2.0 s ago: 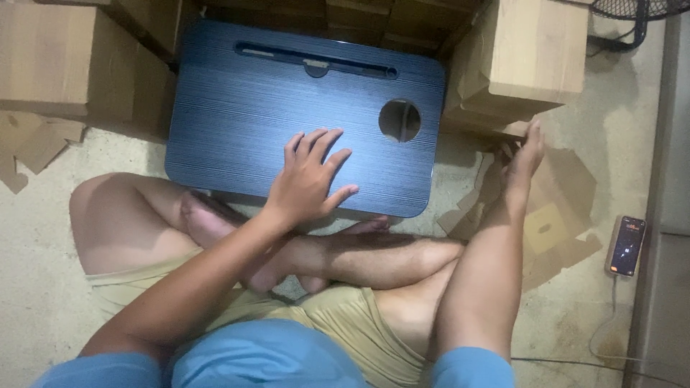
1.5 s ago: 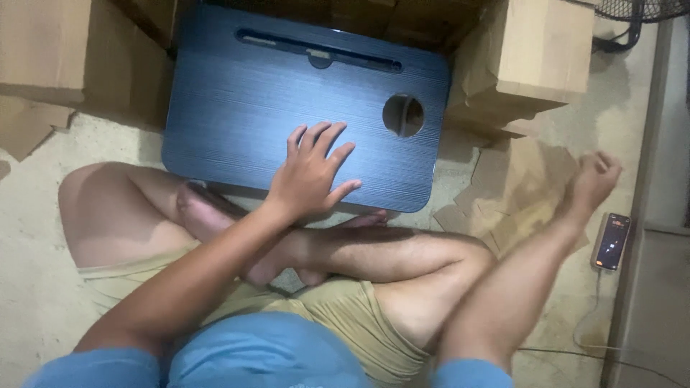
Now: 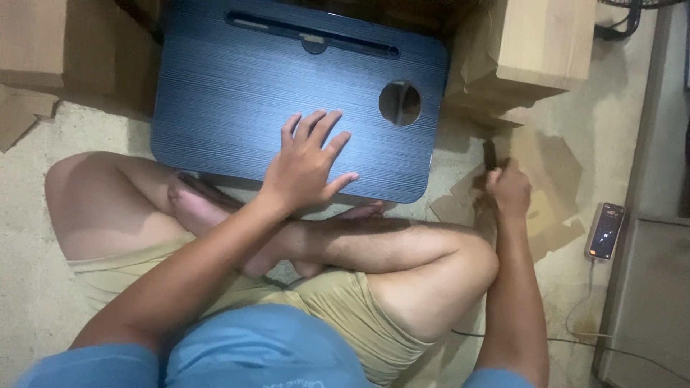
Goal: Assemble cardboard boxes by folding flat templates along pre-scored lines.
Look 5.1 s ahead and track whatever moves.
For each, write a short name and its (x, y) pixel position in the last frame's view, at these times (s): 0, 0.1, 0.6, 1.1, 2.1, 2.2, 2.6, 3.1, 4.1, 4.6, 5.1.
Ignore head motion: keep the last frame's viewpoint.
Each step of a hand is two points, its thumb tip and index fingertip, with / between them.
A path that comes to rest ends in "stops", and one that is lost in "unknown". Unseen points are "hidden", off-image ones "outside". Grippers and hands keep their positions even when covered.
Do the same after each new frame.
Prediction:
flat die-cut cardboard box template: (538, 197) (544, 194) (654, 199) (435, 204) (311, 180) (311, 185) (284, 137) (273, 156) (270, 125) stops
left hand: (356, 176)/(347, 136) (356, 177)/(347, 136) (356, 177)/(345, 137) (293, 175)/(263, 97) (279, 167)/(279, 163) (276, 158)/(279, 162) (251, 145)/(264, 149) (301, 165)/(309, 185) (329, 154)/(341, 103) (339, 154)/(346, 108) (335, 154)/(346, 107)
right hand: (498, 172)/(503, 172) (516, 181)/(513, 184) (660, 249)/(670, 259) outside (400, 85)/(398, 76) (416, 84)/(409, 74) (401, 119)/(435, 99) (380, 150)/(423, 104) (321, 167)/(344, 121) (332, 190)/(355, 150) (321, 141)/(358, 104)

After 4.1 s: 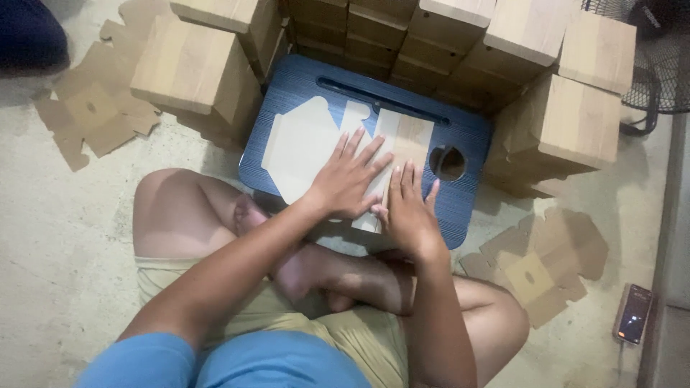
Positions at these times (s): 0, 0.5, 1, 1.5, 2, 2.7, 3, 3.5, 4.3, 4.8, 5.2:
flat die-cut cardboard box template: (350, 164) (349, 164) (350, 164) (348, 163) (366, 167) (362, 160) (364, 162) (361, 161) (363, 160) (373, 167) (377, 173)
left hand: (380, 196)/(395, 156) (388, 197)/(398, 161) (384, 198)/(399, 160) (387, 200)/(397, 161) (353, 184)/(362, 157) (311, 127)/(340, 121) (354, 160)/(346, 119) (373, 181)/(371, 149) (374, 182)/(336, 141) (401, 182)/(391, 144) (399, 211)/(395, 174)
right hand: (372, 206)/(395, 171) (376, 229)/(399, 197) (375, 184)/(409, 159) (376, 203)/(414, 166) (432, 201)/(443, 175) (390, 183)/(385, 162) (358, 205)/(373, 175) (359, 212)/(384, 182) (365, 205)/(393, 176) (413, 164)/(397, 160) (442, 173)/(428, 182)

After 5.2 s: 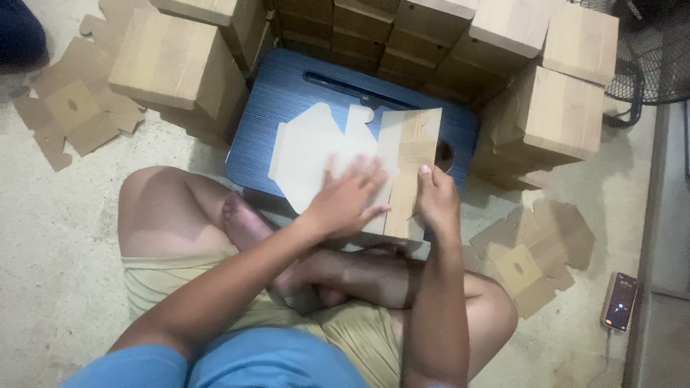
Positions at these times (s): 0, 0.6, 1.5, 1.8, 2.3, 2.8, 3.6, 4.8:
flat die-cut cardboard box template: (367, 168) (353, 161) (376, 164) (372, 161) (374, 160) (372, 161) (371, 167) (358, 171)
left hand: (389, 206)/(384, 168) (296, 144)/(262, 111) (368, 189)/(362, 151) (364, 200)/(347, 156) (375, 199)/(344, 146) (371, 219)/(347, 157) (323, 195)/(309, 144) (392, 225)/(409, 197)
right hand: (431, 166)/(418, 176) (382, 178)/(411, 152) (389, 180)/(394, 150) (369, 183)/(382, 152) (365, 185)/(381, 152) (368, 185)/(381, 150) (417, 209)/(436, 153) (431, 238)/(421, 199)

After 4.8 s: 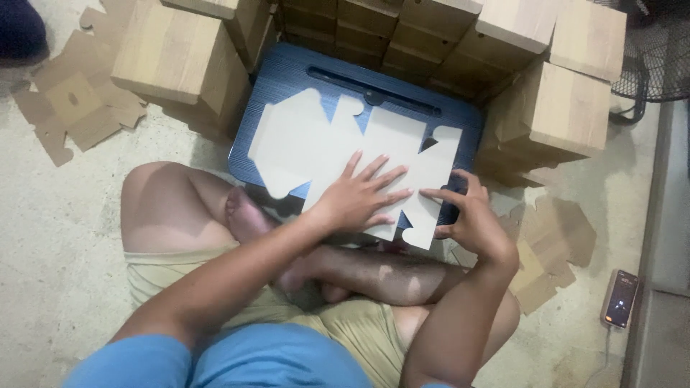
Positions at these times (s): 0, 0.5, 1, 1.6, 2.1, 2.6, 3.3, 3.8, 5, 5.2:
flat die-cut cardboard box template: (361, 167) (346, 163) (344, 160) (345, 156) (340, 154) (336, 152) (347, 158) (346, 157) (343, 163) (345, 164)
left hand: (395, 221)/(412, 193) (389, 206)/(404, 179) (389, 221)/(406, 198) (388, 214)/(404, 188) (390, 210)/(399, 191) (398, 207)/(408, 181) (346, 172)/(353, 144) (347, 173)/(353, 142) stops
right hand: (434, 234)/(424, 195) (419, 196)/(435, 182) (416, 200)/(437, 144) (412, 198)/(460, 124) (434, 163)/(425, 156) (427, 171)/(417, 167) (384, 156)/(392, 111) (380, 148)/(388, 105) (350, 177)/(370, 152) (362, 188)/(390, 160)

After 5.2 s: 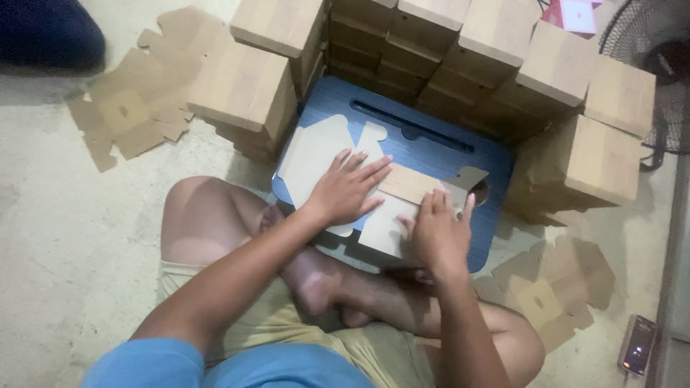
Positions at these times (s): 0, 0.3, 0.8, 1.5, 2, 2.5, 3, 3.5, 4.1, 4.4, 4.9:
left hand: (385, 200)/(391, 169) (384, 200)/(382, 160) (377, 187)/(379, 163) (383, 201)/(380, 164) (361, 190)/(365, 164) (361, 191)/(364, 162) (361, 190)/(363, 162) (367, 191)/(364, 162) (365, 192)/(365, 158) (366, 188)/(372, 153) (358, 183)/(366, 161)
right hand: (396, 219)/(424, 193) (374, 265)/(403, 212) (403, 223)/(411, 198) (416, 229)/(425, 186) (429, 238)/(440, 197) (339, 304)/(336, 299) (327, 241)/(326, 224) (357, 171)/(354, 141) (385, 163)/(390, 124) (375, 177)/(377, 168) (382, 191)/(374, 169)

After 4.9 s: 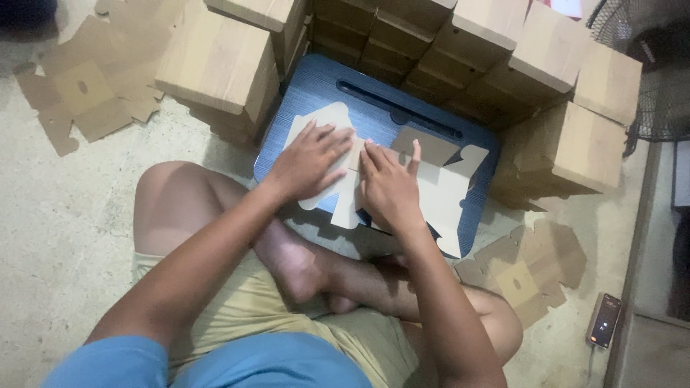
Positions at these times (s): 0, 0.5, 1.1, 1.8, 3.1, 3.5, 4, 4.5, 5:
flat die-cut cardboard box template: (379, 179) (380, 178) (384, 184) (386, 184) (392, 178) (389, 174) (389, 170) (396, 171) (403, 167)
left hand: (346, 168)/(354, 145) (325, 156)/(318, 121) (320, 157)/(321, 131) (314, 145)/(318, 112) (316, 136)/(313, 116) (312, 133)/(313, 119) (311, 130)/(312, 122) (379, 195)/(382, 164) (408, 207)/(412, 205)
right hand: (371, 177)/(362, 154) (343, 140)/(355, 110) (352, 159)/(338, 143) (321, 210)/(320, 174) (348, 236)/(349, 184) (359, 202)/(368, 168) (357, 197)/(378, 155) (454, 262)/(471, 208) (464, 221)/(462, 219)

